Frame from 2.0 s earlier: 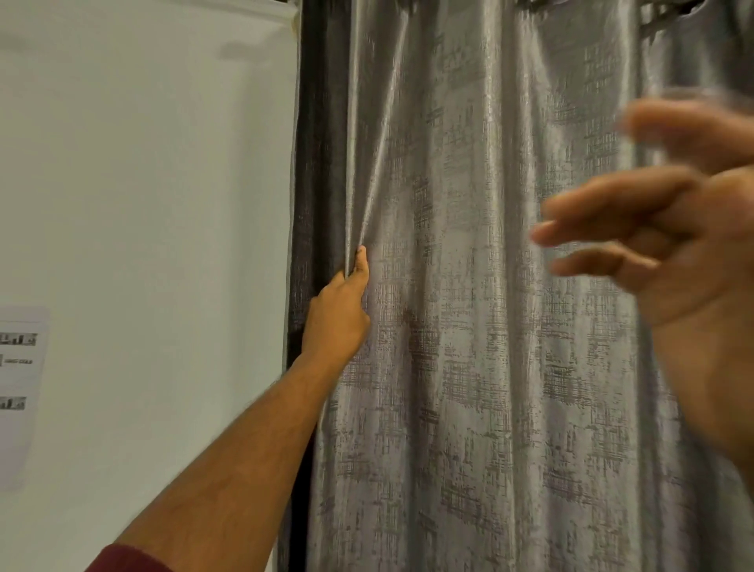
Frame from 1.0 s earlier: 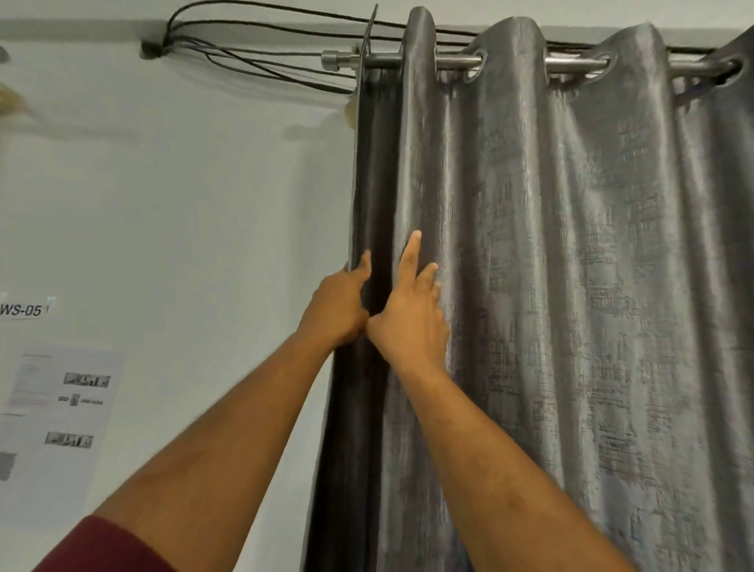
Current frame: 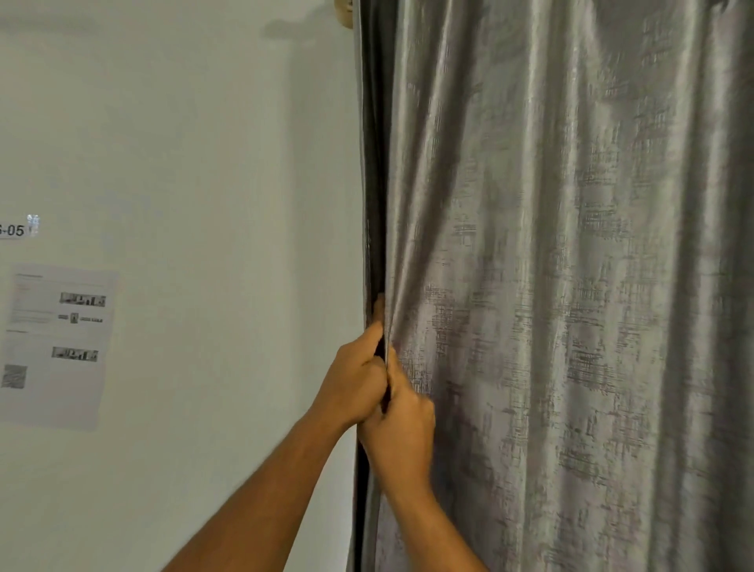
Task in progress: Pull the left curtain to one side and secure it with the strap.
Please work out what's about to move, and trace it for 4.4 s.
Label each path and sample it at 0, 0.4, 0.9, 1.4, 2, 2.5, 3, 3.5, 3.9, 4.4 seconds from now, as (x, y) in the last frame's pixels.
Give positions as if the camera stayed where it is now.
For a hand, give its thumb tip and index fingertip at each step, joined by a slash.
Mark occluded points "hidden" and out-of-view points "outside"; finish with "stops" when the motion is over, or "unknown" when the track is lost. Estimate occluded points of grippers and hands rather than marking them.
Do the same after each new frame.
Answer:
silver-grey eyelet curtain: (542, 307) (584, 325) (599, 325) (598, 338) (593, 300) (516, 305) (526, 340) (579, 341) (576, 423) (583, 413)
left hand: (377, 356)/(397, 316) (407, 372)/(405, 299) (436, 374)/(440, 299) (437, 380)/(440, 296) (429, 365)/(435, 288) unknown
right hand: (377, 400)/(389, 336) (401, 438)/(389, 431) (502, 239)/(575, 190) (477, 271)/(482, 220) (486, 141)/(510, 125) (457, 15)/(471, 20) (442, 129)/(476, 36) (461, 433)/(470, 362) (455, 512)/(442, 496) (484, 476)/(483, 445)

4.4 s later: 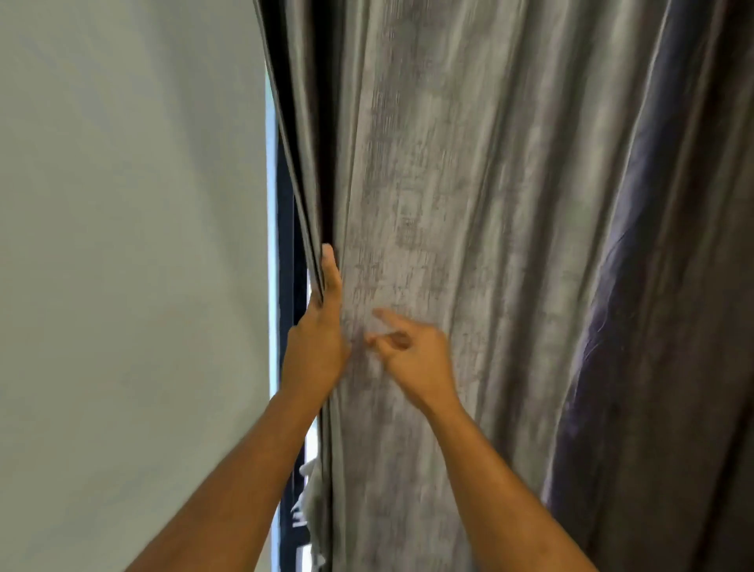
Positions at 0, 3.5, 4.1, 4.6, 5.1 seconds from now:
silver-grey eyelet curtain: (454, 271) (382, 189) (388, 164) (378, 166) (366, 125)
left hand: (354, 324)/(329, 251) (363, 286)/(347, 274) unknown
right hand: (371, 333)/(373, 310) (321, 192)/(339, 213) (425, 173)/(502, 139) outside outside

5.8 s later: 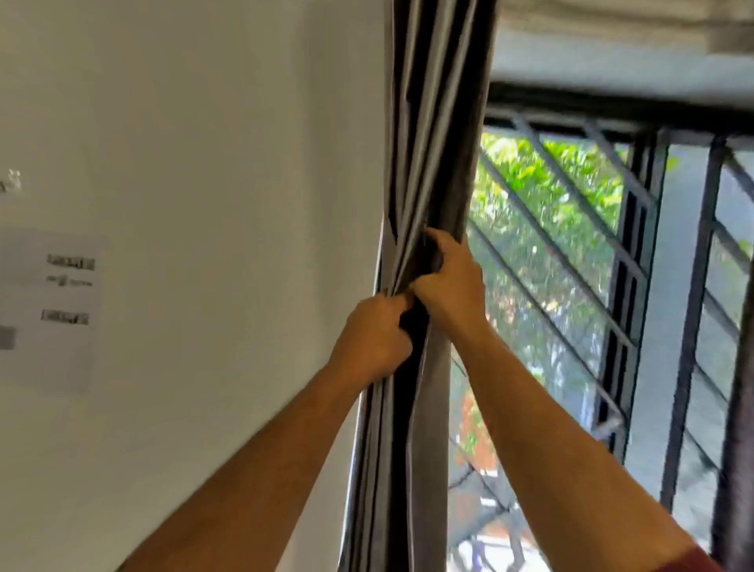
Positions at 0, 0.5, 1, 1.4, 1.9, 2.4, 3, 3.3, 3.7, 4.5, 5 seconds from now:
silver-grey eyelet curtain: (418, 259) (411, 422) (402, 443) (408, 455) (437, 434) (411, 441) (379, 470) (382, 468) (396, 483) (415, 454) (392, 450)
left hand: (397, 330)/(414, 300) (407, 453)/(372, 386) (420, 510)/(397, 514) (416, 533)/(398, 509) (428, 558)/(403, 528) (410, 567)/(377, 526) outside/(363, 541) outside/(374, 566) outside outside outside
right hand: (419, 286)/(423, 231) (416, 466)/(412, 429) outside/(395, 523) outside unknown

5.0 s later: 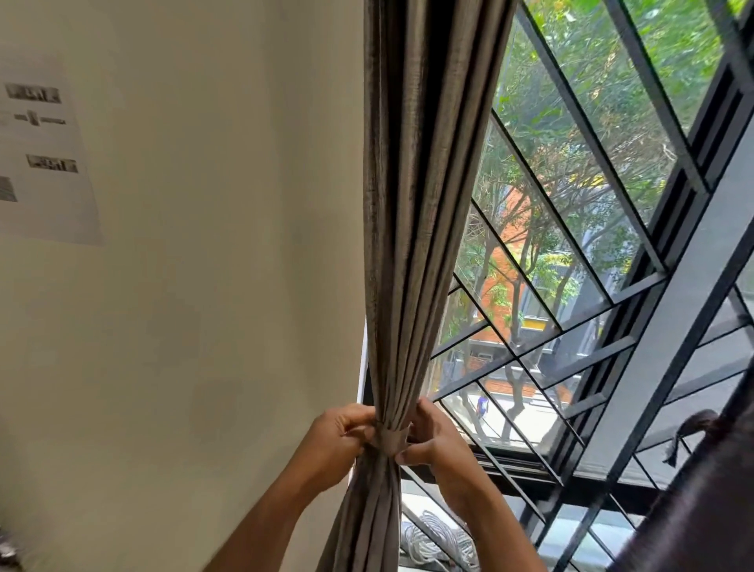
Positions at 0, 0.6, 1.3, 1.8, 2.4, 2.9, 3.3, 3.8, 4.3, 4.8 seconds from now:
silver-grey eyelet curtain: (406, 295) (397, 292) (407, 308) (425, 303) (424, 309) (426, 311) (395, 302) (408, 306) (405, 306) (394, 298)
grey fabric tie-back strap: (390, 440) (387, 437) (396, 425) (395, 406) (385, 415) (386, 421) (377, 421) (374, 427) (377, 422) (382, 425)
left hand: (369, 433)/(398, 418) (381, 413)/(378, 389) (386, 423)/(391, 403) (393, 415)/(386, 401) (381, 427)/(376, 403) (382, 429)/(395, 423) (367, 406)/(380, 416) (363, 413)/(375, 421) (368, 422)/(373, 419) (374, 421)/(372, 420)
right hand: (401, 468)/(385, 414) (393, 432)/(380, 418) (388, 413)/(391, 403) (387, 419)/(392, 398) (404, 416)/(399, 400) (399, 426)/(408, 395) (400, 444)/(383, 407) (389, 437)/(381, 410) (384, 433)/(380, 405) (384, 429)/(390, 414)

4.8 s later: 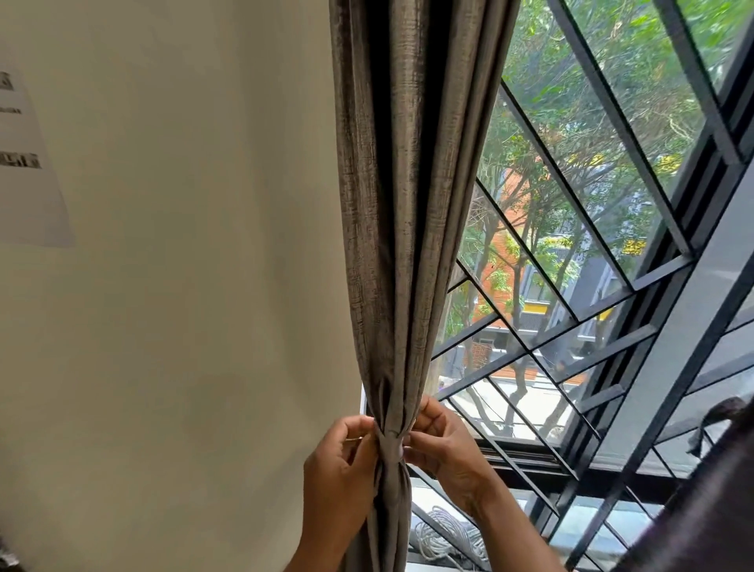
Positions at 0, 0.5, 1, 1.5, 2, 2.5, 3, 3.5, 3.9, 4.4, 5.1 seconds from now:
silver-grey eyelet curtain: (397, 295) (396, 296) (407, 308) (406, 310) (428, 316) (428, 316) (411, 303) (409, 308) (406, 318) (404, 308) (460, 302)
grey fabric tie-back strap: (390, 445) (388, 455) (394, 467) (388, 449) (404, 434) (403, 431) (401, 435) (431, 472) (417, 477) (383, 470) (401, 447)
left hand: (380, 431)/(378, 430) (377, 446)/(381, 440) (386, 458)/(387, 454) (371, 441)/(366, 439) (392, 424)/(401, 411) (384, 416)/(404, 416) (379, 418)/(392, 407) (387, 456)/(387, 429) (412, 481)/(397, 437) (397, 457)/(388, 433) (413, 458)/(399, 436)
right hand: (392, 439)/(397, 420) (398, 453)/(388, 422) (401, 458)/(385, 438) (395, 436)/(392, 425) (403, 436)/(401, 426) (395, 421)/(407, 430) (385, 438)/(406, 411) (391, 470)/(432, 424) (426, 501)/(424, 465) (398, 479)/(401, 496) (412, 455)/(406, 449)

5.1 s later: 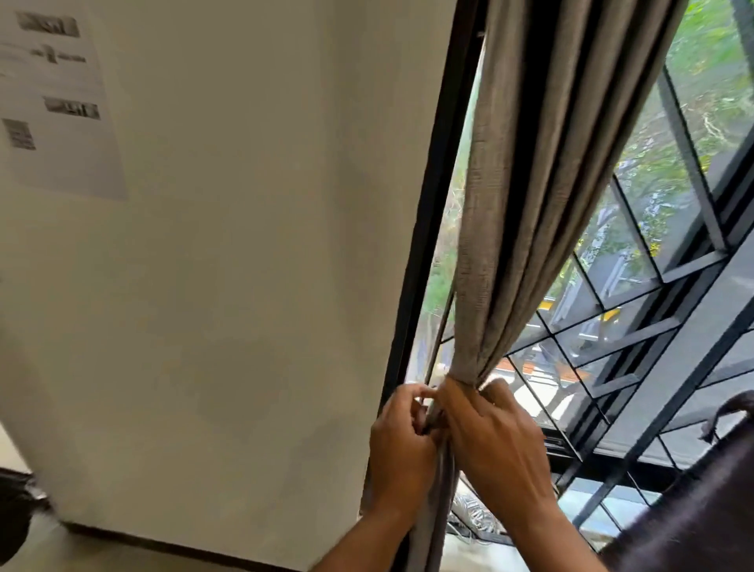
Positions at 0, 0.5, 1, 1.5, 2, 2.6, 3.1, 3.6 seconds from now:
silver-grey eyelet curtain: (504, 277) (531, 288) (513, 278) (514, 281) (519, 283) (532, 284) (498, 279) (470, 293)
grey fabric tie-back strap: (437, 407) (465, 387) (473, 376) (495, 371) (490, 388) (489, 391) (476, 392) (445, 391)
left hand: (446, 418)/(435, 397) (469, 430)/(462, 435) (458, 422)/(473, 414) (492, 435)/(487, 405) (485, 417)/(487, 410) (488, 401)/(485, 382) (468, 398)/(465, 393) (442, 388)/(430, 365)
right hand: (449, 414)/(444, 408) (469, 401)/(479, 396) (479, 383)/(485, 384) (498, 381)/(508, 381) (490, 400)/(499, 391) (479, 412)/(489, 384) (458, 437)/(498, 365) (450, 425)/(459, 363)

